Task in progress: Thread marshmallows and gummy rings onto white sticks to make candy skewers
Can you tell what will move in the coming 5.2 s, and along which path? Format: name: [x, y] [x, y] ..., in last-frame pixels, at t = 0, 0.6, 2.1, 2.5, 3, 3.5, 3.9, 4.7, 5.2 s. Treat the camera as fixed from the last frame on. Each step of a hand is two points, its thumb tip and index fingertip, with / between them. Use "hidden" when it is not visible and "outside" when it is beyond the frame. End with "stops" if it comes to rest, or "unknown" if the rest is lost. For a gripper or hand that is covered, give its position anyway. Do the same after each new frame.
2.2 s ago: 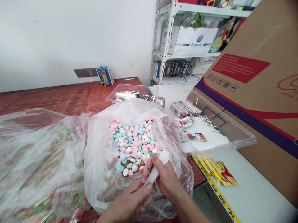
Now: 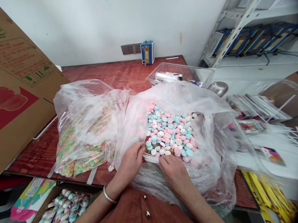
bundle of white sticks: [154, 160] [166, 167] stops
white stick: hidden [166, 159] [185, 152] [182, 157] [184, 158] [181, 152] [180, 148] [172, 155] [170, 155]
blue marshmallow: hidden hidden hidden hidden [165, 143] [171, 146] [167, 143] [165, 141] [166, 147]
left hand: [143, 148]/[147, 145] [152, 149]/[156, 143] [153, 144]/[155, 146] [158, 145]/[160, 143] [164, 145]/[167, 141] [174, 151]/[171, 142] [172, 146]/[167, 140] [167, 145]/[166, 139] [154, 148]/[162, 140]
right hand: [161, 163]/[160, 163] [169, 159]/[167, 166] [181, 152]/[178, 151] [181, 158]/[178, 160] [185, 158]/[181, 162] [175, 149]/[172, 147] [178, 149]/[172, 147] [171, 155]/[168, 163] [169, 152]/[169, 162]

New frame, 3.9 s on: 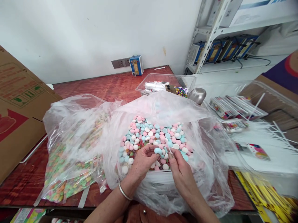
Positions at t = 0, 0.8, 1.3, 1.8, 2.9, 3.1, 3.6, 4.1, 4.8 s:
white stick: [171, 155] [163, 163] [163, 163] [161, 165] [159, 165] [159, 166] [161, 159] [160, 166] [158, 165]
blue marshmallow: [158, 151] [157, 149] [159, 155] [156, 159] [154, 160] [154, 160] [157, 153] [156, 160] [154, 159]
left hand: [163, 153]/[159, 148] [159, 153]/[157, 146] [147, 158]/[154, 149] [143, 154]/[144, 153] [149, 153]/[150, 153] [149, 155]/[150, 153] [142, 156]/[146, 157] [148, 151]/[146, 153] [150, 151]/[148, 153]
right hand: [168, 156]/[164, 155] [162, 163]/[160, 172] [162, 160]/[163, 170] [162, 166]/[162, 169] [161, 167]/[162, 172] [161, 167]/[161, 171] [162, 161]/[162, 170] [162, 168]/[161, 174] [161, 168]/[157, 173]

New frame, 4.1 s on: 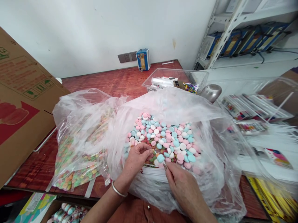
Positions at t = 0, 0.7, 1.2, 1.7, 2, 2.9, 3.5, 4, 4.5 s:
white stick: [165, 165] [164, 164] [165, 164] [173, 160] [176, 160] [173, 160] [166, 143] [170, 148] [170, 147]
blue marshmallow: [161, 159] [159, 157] [160, 158] [170, 154] [173, 155] [170, 154] [164, 135] [167, 140] [168, 140]
orange gummy ring: [154, 152] [156, 152] [157, 152] [168, 149] [170, 150] [168, 150] [163, 131] [166, 134] [166, 135]
pale pink marshmallow: hidden hidden hidden hidden hidden [153, 134] [154, 137] [159, 143] [157, 141]
left hand: [154, 149]/[151, 150] [156, 150]/[153, 151] [158, 150]/[163, 152] [154, 142]/[155, 145] [152, 143]/[154, 145] [152, 136]/[152, 130] [156, 139]/[156, 134] [160, 141]/[162, 138] [162, 143]/[159, 139]
right hand: [168, 168]/[166, 173] [166, 167]/[162, 172] [170, 169]/[165, 172] [171, 159]/[168, 165] [175, 160]/[174, 169] [172, 159]/[172, 169] [161, 142]/[158, 140] [163, 144]/[161, 142] [166, 145]/[163, 150]

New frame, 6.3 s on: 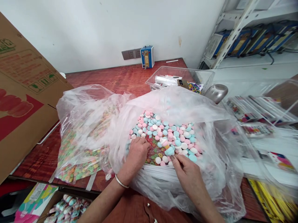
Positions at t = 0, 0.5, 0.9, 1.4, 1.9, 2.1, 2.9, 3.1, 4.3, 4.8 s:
white stick: [174, 157] [171, 162] [170, 163] [174, 162] [173, 161] [173, 161] [171, 162] [172, 161] [171, 161] [166, 162]
blue marshmallow: [170, 151] [168, 157] [166, 156] [171, 155] [170, 156] [170, 156] [168, 157] [169, 156] [168, 156] [163, 156]
orange gummy ring: [167, 147] [165, 152] [163, 153] [168, 152] [167, 152] [166, 152] [165, 153] [166, 151] [165, 151] [160, 151]
pale pink marshmallow: [165, 144] [162, 149] [160, 149] [164, 148] [164, 149] [163, 148] [162, 148] [164, 147] [163, 147] [158, 147]
left hand: [150, 146]/[151, 148] [154, 142]/[154, 144] [160, 147]/[155, 145] [149, 144]/[149, 147] [154, 144]/[153, 145] [154, 144]/[154, 146] [153, 143]/[156, 142] [153, 141]/[154, 141] [162, 143]/[162, 143] [157, 138]/[160, 141]
right hand: [173, 156]/[171, 164] [172, 161]/[172, 171] [170, 161]/[170, 172] [173, 161]/[175, 172] [173, 161]/[174, 171] [172, 161]/[173, 171] [172, 162]/[169, 171] [173, 161]/[171, 170] [171, 161]/[169, 170] [169, 165]/[164, 164]

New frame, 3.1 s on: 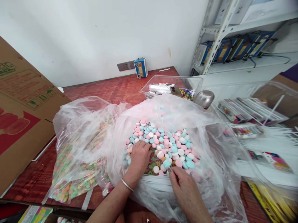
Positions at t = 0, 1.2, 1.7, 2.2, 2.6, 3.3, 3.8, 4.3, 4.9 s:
white stick: [170, 169] [169, 170] [164, 171] [165, 169] [178, 168] [177, 169] [176, 168] [177, 159] [175, 179]
blue marshmallow: [167, 164] [165, 164] [160, 165] [162, 163] [175, 161] [175, 162] [173, 161] [175, 151] [171, 172]
orange gummy ring: [163, 159] [162, 159] [157, 159] [161, 158] [174, 156] [173, 157] [171, 156] [174, 145] [168, 166]
pale pink marshmallow: [161, 155] [159, 155] [154, 156] [160, 155] [174, 153] [171, 153] [170, 152] [173, 140] [166, 161]
green gummy ring: hidden [157, 150] [152, 152] [163, 150] [172, 148] [169, 148] [168, 147] [172, 135] [163, 156]
pink marshmallow: hidden hidden hidden hidden hidden [155, 143] [155, 142] [165, 153] [154, 144]
left hand: [150, 149]/[151, 149] [158, 151]/[158, 151] [152, 146]/[155, 149] [152, 146]/[158, 146] [148, 145]/[153, 145] [152, 148]/[155, 145] [154, 145]/[155, 142] [170, 157]/[167, 150] [159, 146]/[155, 142]
right hand: [171, 170]/[169, 179] [168, 170]/[167, 179] [167, 173]/[162, 173] [163, 165]/[160, 168] [176, 165]/[173, 170] [174, 165]/[171, 170] [172, 165]/[170, 169] [168, 155]/[167, 153] [173, 179]/[169, 184]

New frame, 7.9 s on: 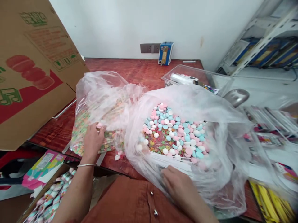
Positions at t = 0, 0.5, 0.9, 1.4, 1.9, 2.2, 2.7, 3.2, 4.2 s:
blue marshmallow: [122, 144] [93, 138] stops
white stick: hidden hidden [168, 154] [182, 151] [189, 154] [188, 154] [185, 152] [184, 152] [181, 149]
pale blue-white marshmallow: hidden hidden hidden hidden hidden hidden hidden [166, 128] [174, 133]
left hand: [103, 125]/[98, 122] [132, 134]/[134, 130] [163, 150]/[163, 148] [154, 136]/[156, 133] [156, 136]/[158, 136] [166, 147]/[166, 146] [164, 129]/[165, 128] [165, 128]/[166, 127] [179, 137]/[174, 131]
right hand: [167, 174]/[166, 182] [164, 155]/[164, 158] [172, 153]/[167, 154] [185, 154]/[181, 154] [193, 155]/[187, 156] [191, 155]/[185, 157] [189, 155]/[185, 159] [189, 156]/[185, 160] [185, 155]/[176, 154]

